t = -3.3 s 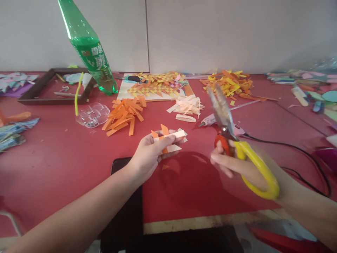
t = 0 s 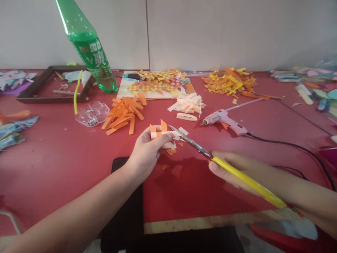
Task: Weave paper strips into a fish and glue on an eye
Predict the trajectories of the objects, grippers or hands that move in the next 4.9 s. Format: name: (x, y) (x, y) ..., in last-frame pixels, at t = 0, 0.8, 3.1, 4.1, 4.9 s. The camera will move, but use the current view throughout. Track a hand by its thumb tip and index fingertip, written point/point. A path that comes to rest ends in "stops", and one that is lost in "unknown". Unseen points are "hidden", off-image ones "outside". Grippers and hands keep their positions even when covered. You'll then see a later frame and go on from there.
scissors with red and yellow handles: (217, 160) (218, 160) hidden (231, 156) (238, 158)
left hand: (172, 132)/(166, 133) (173, 133)/(166, 135) (172, 132)/(165, 131) (169, 130)/(165, 134) (162, 128)/(160, 129)

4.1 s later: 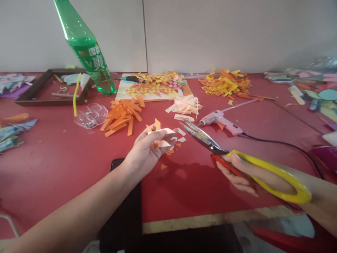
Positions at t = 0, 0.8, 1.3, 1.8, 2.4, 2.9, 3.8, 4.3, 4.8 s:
woven orange and cream paper fish: (161, 136) (158, 132) (151, 129) (150, 129) (152, 129) (152, 130) (156, 132) (156, 132) (152, 129)
scissors with red and yellow handles: (225, 155) (234, 157) (235, 150) stops
bunch of paper offcuts: (176, 142) (176, 142) (176, 142) (169, 143) (176, 154) (176, 154) (227, 76) (222, 89) hidden
left hand: (167, 131)/(162, 135) (159, 129)/(158, 130) (150, 126)/(146, 124) (150, 126)/(146, 124) (151, 126)/(147, 124) (152, 127)/(148, 124) (155, 129)/(152, 127) (156, 129)/(153, 129) (151, 125)/(147, 125)
right hand: (227, 153)/(237, 178) (233, 164)/(242, 157) (216, 166)/(207, 150) (161, 155)/(165, 130) (177, 146)/(167, 150) (179, 154)/(176, 159) (218, 76)/(219, 74) (215, 84)/(213, 79) (193, 139)/(188, 143)

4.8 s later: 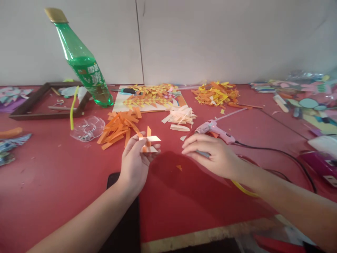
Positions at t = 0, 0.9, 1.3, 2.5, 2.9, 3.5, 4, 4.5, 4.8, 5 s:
woven orange and cream paper fish: (148, 142) (150, 143) (150, 143) (168, 162) stops
clear flower-shaped container: (87, 129) (87, 129) (87, 129) (87, 129) (91, 127) (134, 139) (175, 149) (175, 157) (176, 163) (177, 165)
left hand: (147, 138)/(143, 138) (149, 139)/(145, 139) (149, 140)/(145, 139) (168, 156)/(169, 146) (102, 128)/(86, 115) unknown
right hand: (189, 150)/(183, 154) (181, 166)/(176, 158) (178, 167)/(179, 168) (206, 139)/(204, 137) (210, 154)/(209, 149) (209, 146)/(206, 140) (189, 141)/(192, 134) (188, 151)/(189, 139) (183, 153)/(183, 155) (178, 155)/(182, 160)

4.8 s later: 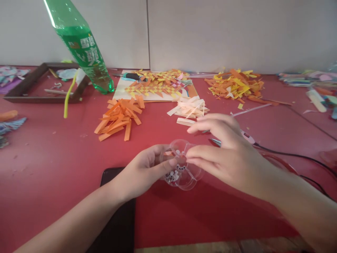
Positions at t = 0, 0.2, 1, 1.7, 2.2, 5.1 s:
clear flower-shaped container: (182, 165) (182, 167) (181, 174) (155, 131) (168, 142) hidden
pink hot glue gun: (243, 134) (243, 134) (243, 134) (243, 134) (243, 134) (235, 112)
left hand: (179, 160)/(182, 151) (175, 155)/(184, 151) (176, 158)/(181, 162) (145, 130)/(147, 129) (157, 136)/(160, 132) unknown
right hand: (192, 153)/(191, 156) (185, 156)/(190, 163) (182, 161)/(193, 173) (195, 161)/(203, 171) (191, 143)/(189, 149) (243, 129)/(254, 128)

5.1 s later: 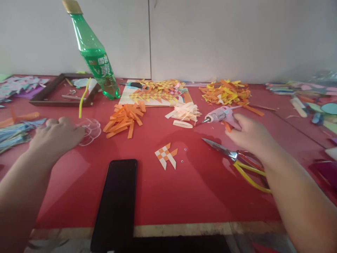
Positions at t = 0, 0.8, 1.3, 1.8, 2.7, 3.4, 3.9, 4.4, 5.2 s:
woven orange and cream paper fish: (165, 155) (166, 156) (162, 143) (165, 143) (165, 145) stops
pink hot glue gun: (222, 116) (209, 125) (221, 144) (207, 160) (205, 161) (205, 160) (205, 160) (204, 160) (206, 144)
right hand: (228, 129)/(236, 128) (211, 138)/(211, 133) (206, 144)/(207, 137) (200, 153)/(198, 153) (202, 155)/(197, 156) stops

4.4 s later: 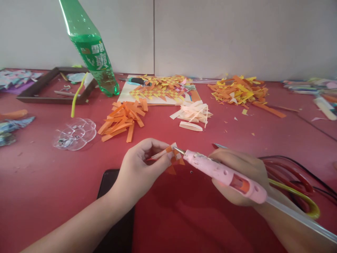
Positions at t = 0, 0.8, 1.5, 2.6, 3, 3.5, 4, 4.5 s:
woven orange and cream paper fish: (173, 157) (173, 157) (173, 156) (182, 180) (181, 178) (184, 173) stops
pink hot glue gun: (223, 175) (222, 152) (222, 139) (216, 136) stops
small googly eye: (191, 172) (191, 172) (191, 172) (187, 169) (185, 168) (190, 166) hidden hidden
left hand: (175, 151)/(170, 152) (173, 156)/(167, 155) (173, 152)/(167, 153) (184, 171)/(179, 172) (184, 174)/(180, 174) (189, 174)/(184, 173) (187, 175)/(186, 177) (187, 176)/(187, 178)

